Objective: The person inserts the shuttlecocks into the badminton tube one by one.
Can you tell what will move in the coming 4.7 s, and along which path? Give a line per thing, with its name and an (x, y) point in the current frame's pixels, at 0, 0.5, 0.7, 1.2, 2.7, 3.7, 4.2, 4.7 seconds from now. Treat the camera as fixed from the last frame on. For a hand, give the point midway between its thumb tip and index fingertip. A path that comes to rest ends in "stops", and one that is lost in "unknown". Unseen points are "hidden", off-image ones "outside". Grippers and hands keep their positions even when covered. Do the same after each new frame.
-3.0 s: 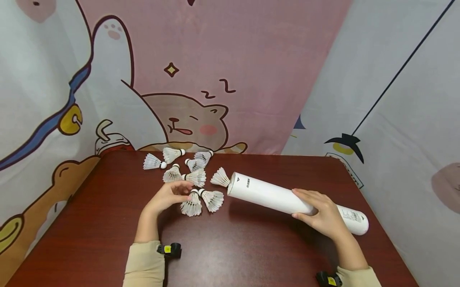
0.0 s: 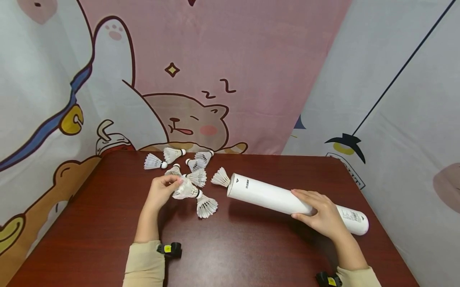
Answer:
white feather shuttlecock: (187, 189) (190, 186) (193, 185) (202, 184) (221, 189) (224, 192) (226, 194) hidden
left hand: (186, 182) (187, 178) (190, 177) (198, 176) (222, 182) (228, 187) (233, 191) (235, 194)

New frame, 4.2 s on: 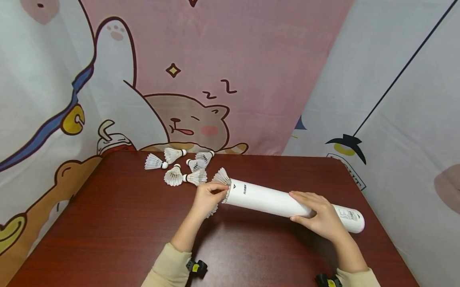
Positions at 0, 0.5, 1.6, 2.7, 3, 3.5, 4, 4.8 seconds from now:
white feather shuttlecock: (213, 210) (213, 210) (213, 210) (206, 207) (204, 206) (200, 202) (198, 197) (203, 189)
left hand: (233, 191) (235, 195) (217, 192) (211, 202) (209, 199) (204, 193) (201, 188) (199, 178)

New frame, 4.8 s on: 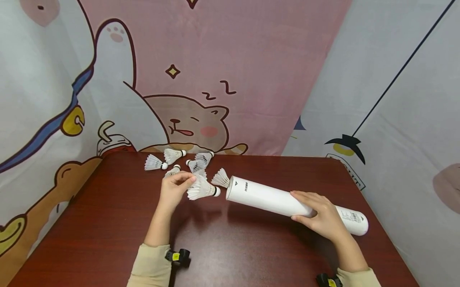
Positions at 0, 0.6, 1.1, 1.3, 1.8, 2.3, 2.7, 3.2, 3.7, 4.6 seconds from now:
white feather shuttlecock: (203, 189) (211, 188) (216, 189) (218, 190) (220, 191) (223, 193) (224, 195) (225, 196) hidden hidden
left hand: (199, 178) (206, 178) (213, 180) (216, 181) (221, 183) (226, 187) (229, 190) (231, 191) (234, 193) (214, 179)

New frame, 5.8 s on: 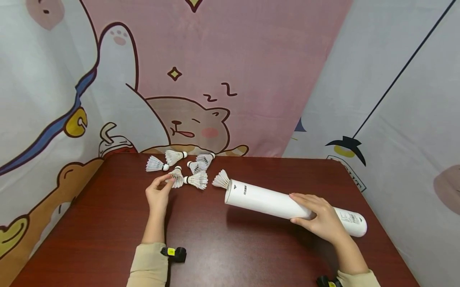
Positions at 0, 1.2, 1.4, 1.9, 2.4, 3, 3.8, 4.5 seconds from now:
white feather shuttlecock: (177, 178) (177, 178) (177, 177) (172, 177) (184, 177) (205, 182) (222, 191) (226, 195)
left hand: (176, 177) (172, 177) (172, 178) (167, 177) (177, 176) (198, 178) (220, 186) (231, 191)

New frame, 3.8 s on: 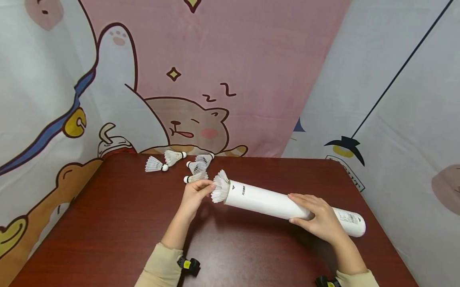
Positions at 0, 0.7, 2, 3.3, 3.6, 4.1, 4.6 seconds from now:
left hand: (219, 186) (230, 191) (215, 181) (201, 180) (196, 180) (186, 178) (188, 173)

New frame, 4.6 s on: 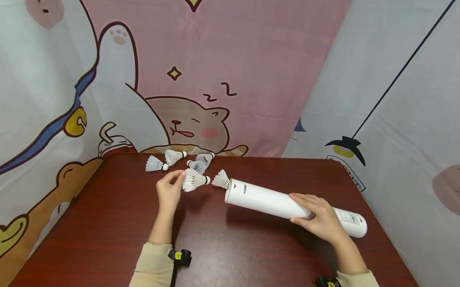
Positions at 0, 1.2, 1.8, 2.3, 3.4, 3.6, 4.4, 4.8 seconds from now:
white feather shuttlecock: (195, 180) (222, 191) (227, 197) hidden hidden hidden hidden hidden
left hand: (188, 173) (223, 183) (233, 190) (233, 190) (214, 181) (215, 182) (218, 185) (213, 184)

